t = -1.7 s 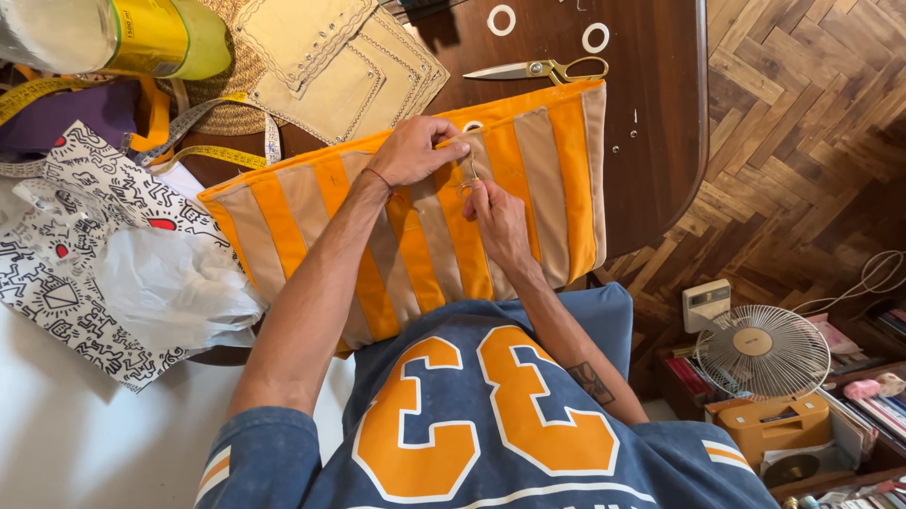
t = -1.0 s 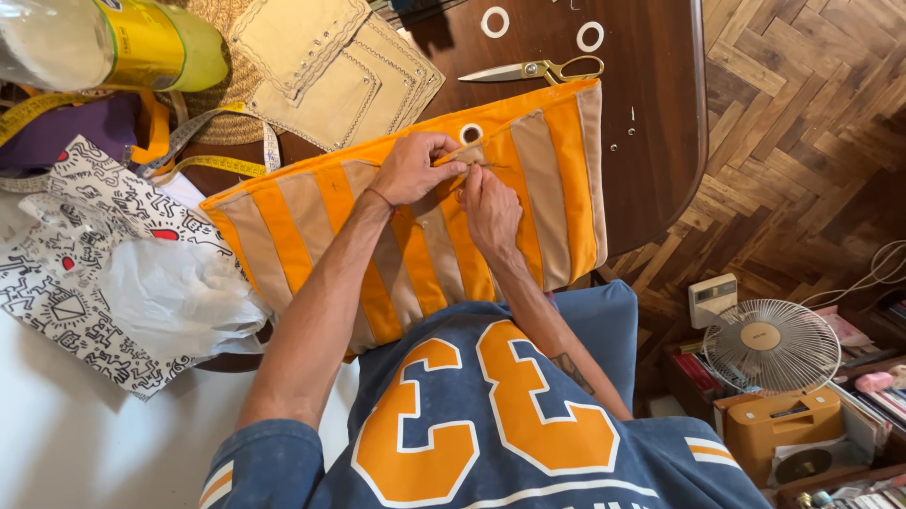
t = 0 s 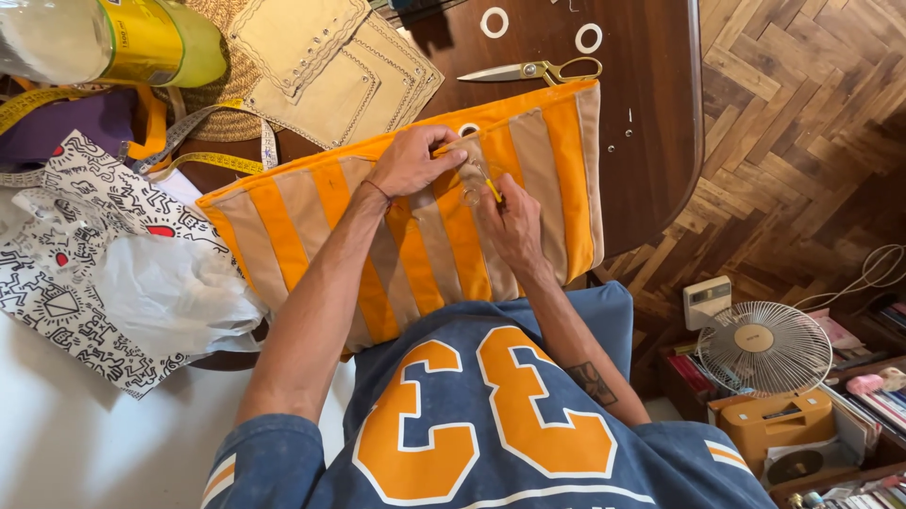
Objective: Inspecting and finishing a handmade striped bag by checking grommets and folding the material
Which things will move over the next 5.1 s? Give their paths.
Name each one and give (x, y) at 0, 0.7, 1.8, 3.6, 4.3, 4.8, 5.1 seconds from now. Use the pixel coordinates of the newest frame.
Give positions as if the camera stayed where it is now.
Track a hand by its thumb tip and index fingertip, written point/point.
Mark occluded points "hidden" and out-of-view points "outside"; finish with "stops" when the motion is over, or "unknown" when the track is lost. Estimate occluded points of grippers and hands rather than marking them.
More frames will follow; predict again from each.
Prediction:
yellow seam ripper: (491, 188) (485, 183) (493, 190) hidden (543, 13) (543, 13) hidden
left hand: (464, 156)/(463, 150) (465, 152)/(463, 146) (468, 170)/(449, 160) (459, 170)/(447, 158) (465, 166)/(460, 147) (467, 177)/(464, 157) (468, 179)/(467, 188)

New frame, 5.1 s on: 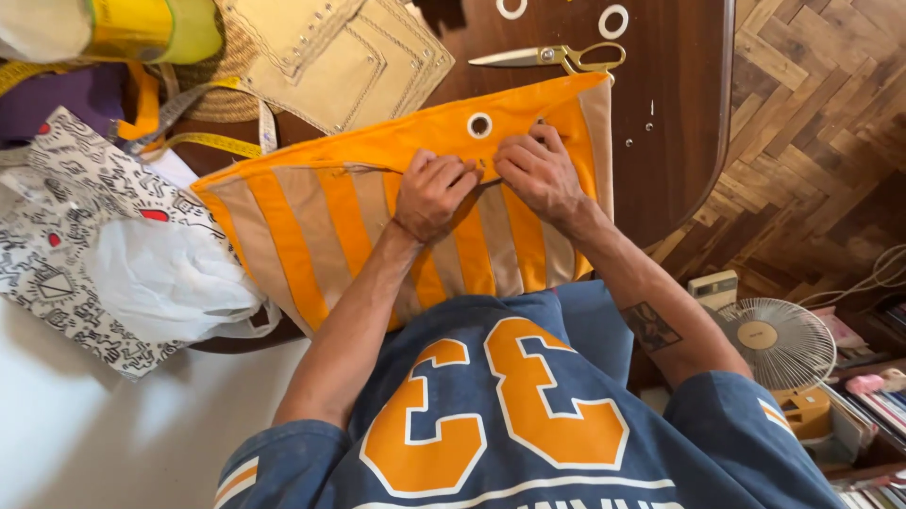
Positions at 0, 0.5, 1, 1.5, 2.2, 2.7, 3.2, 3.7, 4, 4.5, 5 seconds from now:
orange and beige striped bag: (425, 209) (424, 216) (424, 214) (421, 214) (416, 209) (405, 225) (396, 221) (394, 219) (395, 221) (401, 216) (395, 222)
left hand: (476, 167)/(474, 177) (468, 198)/(475, 178) (462, 195)/(476, 175) (474, 206)/(476, 174) (491, 208)/(484, 178) (495, 210)/(484, 177) (501, 215)/(488, 179) (507, 203)/(488, 176) (503, 203)/(488, 175) (501, 209)/(492, 172) (500, 217)/(482, 168)
right hand: (493, 163)/(500, 171) (512, 193)/(494, 179) (515, 195)/(493, 175) (514, 192)/(489, 173) (517, 191)/(492, 178) (513, 189)/(492, 173) (505, 179)/(487, 168) (493, 169)/(497, 162) (488, 167)/(484, 155) (523, 177)/(492, 154) (484, 174)/(488, 151)

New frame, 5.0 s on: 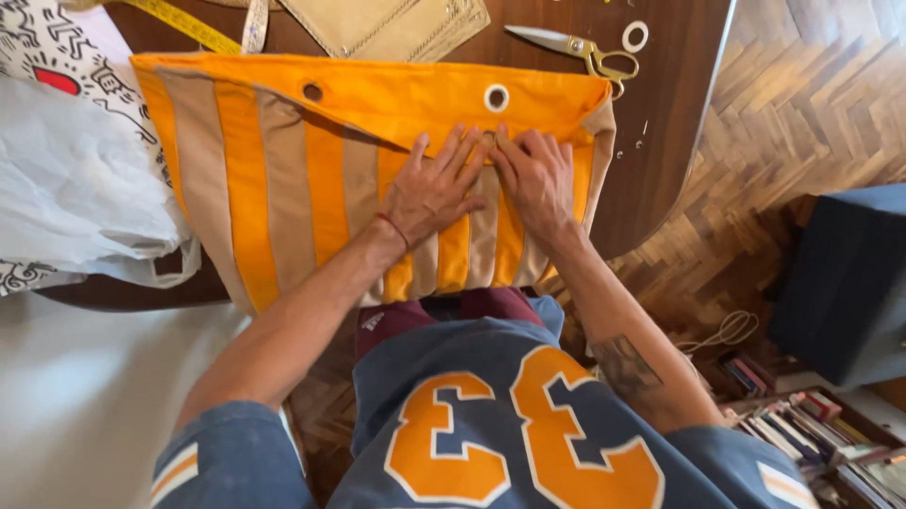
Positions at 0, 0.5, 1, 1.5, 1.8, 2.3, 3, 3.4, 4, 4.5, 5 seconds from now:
orange and beige striped bag: (377, 178) (380, 176) (383, 176) (385, 176) (388, 178) (385, 174) (390, 177) (394, 178) (401, 185) stops
white grommet ring: (636, 37) (636, 37) (636, 37) (636, 37) (636, 37) (636, 37) (636, 37) (636, 37) (633, 35) (630, 37) (517, 136)
left hand: (489, 198)/(486, 141) (475, 187)/(480, 144) (489, 187)/(486, 144) (481, 196)/(485, 148) (480, 197)/(483, 148) (469, 191)/(481, 151) (469, 202)/(481, 153) (479, 191)/(481, 152) (476, 188)/(485, 158) (487, 186)/(486, 168) (485, 183)/(486, 166)
right hand: (491, 146)/(496, 125) (489, 142)/(501, 126) (502, 168)/(500, 138) (501, 180)/(498, 144) (502, 181)/(498, 148) (503, 179)/(496, 149) (508, 179)/(497, 149) (503, 196)/(497, 152) (617, 45)/(651, 29) (615, 48)/(653, 21) (526, 141)/(528, 114)

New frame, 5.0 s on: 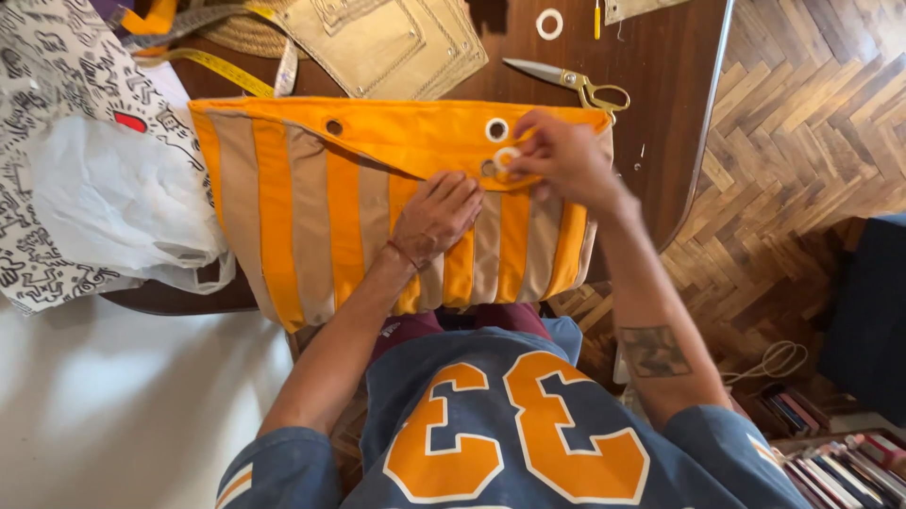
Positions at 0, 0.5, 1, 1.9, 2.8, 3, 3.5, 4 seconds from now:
orange and beige striped bag: (403, 205) (398, 202) (402, 205) (397, 206) (387, 199) (393, 194) (393, 189) (387, 185)
white grommet ring: (507, 160) (486, 163) (491, 166) hidden hidden hidden hidden hidden
right hand: (516, 164)/(516, 140) (490, 166)/(490, 156) (493, 166)/(499, 169) (494, 162)/(497, 166) (480, 163)/(488, 169) (493, 162)/(503, 163) (505, 168)/(509, 160) (490, 167)/(496, 155)

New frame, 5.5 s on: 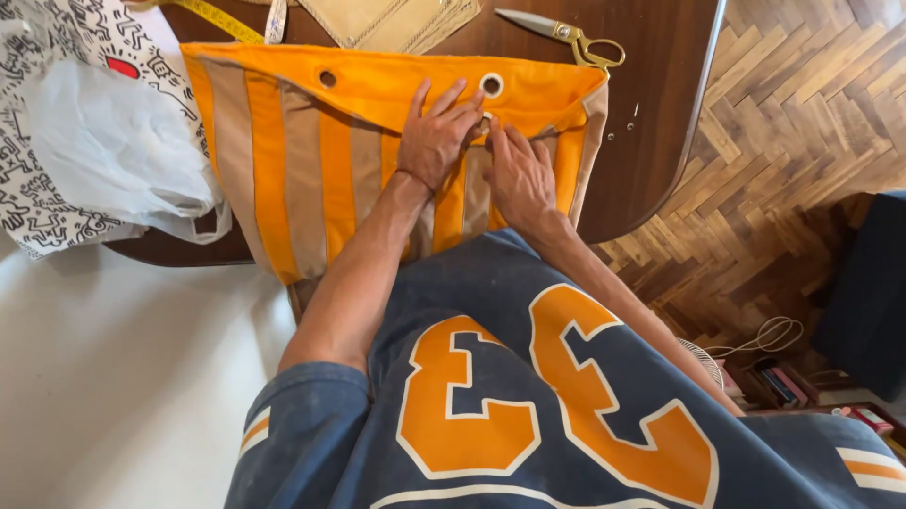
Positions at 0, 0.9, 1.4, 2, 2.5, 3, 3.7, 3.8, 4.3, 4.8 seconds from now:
orange and beige striped bag: (396, 158) (402, 145) (402, 146) (404, 148) (405, 151) (408, 134) (407, 143) (408, 139) stops
white grommet ring: (484, 122) (476, 122) (474, 121) (470, 115) (471, 114) (467, 106) (469, 113) (469, 114) (471, 118) (473, 120)
left hand: (485, 129)/(484, 111) (480, 122)/(486, 105) (469, 105)/(471, 113) (466, 109)/(464, 114) (465, 103)/(459, 110) (465, 91)/(463, 110) (470, 116)/(462, 121) (471, 120)/(462, 123) (461, 129)/(462, 132) (456, 132)/(462, 131)
right hand: (488, 173)/(495, 121) (479, 127)/(483, 114) (472, 123)/(473, 106) (472, 119)/(474, 116) (472, 122)/(473, 110) (467, 119)/(468, 106) (471, 121)/(473, 110) stops

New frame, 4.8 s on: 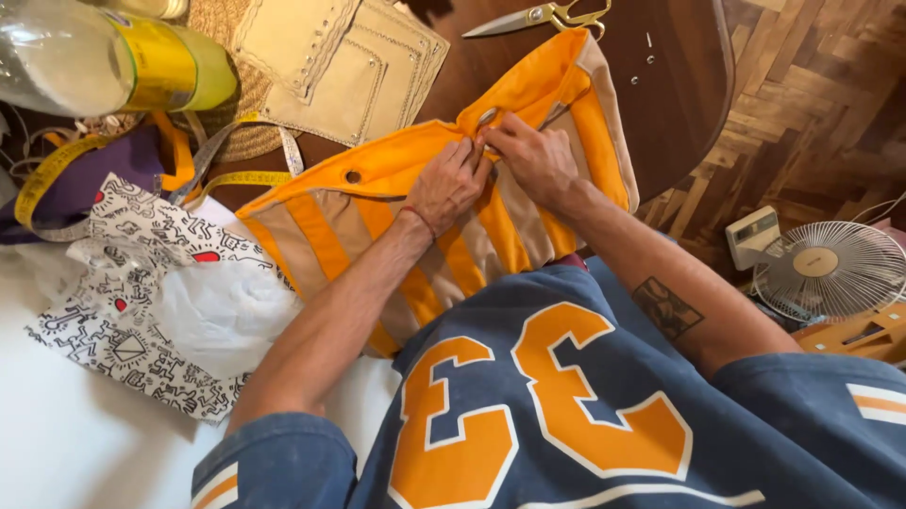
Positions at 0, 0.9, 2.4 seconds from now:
orange and beige striped bag: (449, 188) (450, 198) (464, 211)
white grommet ring: (491, 141) (496, 141) outside
left hand: (481, 160)/(486, 156) (474, 170)/(484, 158) (352, 176)/(334, 186)
right hand: (495, 140)/(488, 138) (491, 152)/(494, 120) (549, 85)/(570, 53)

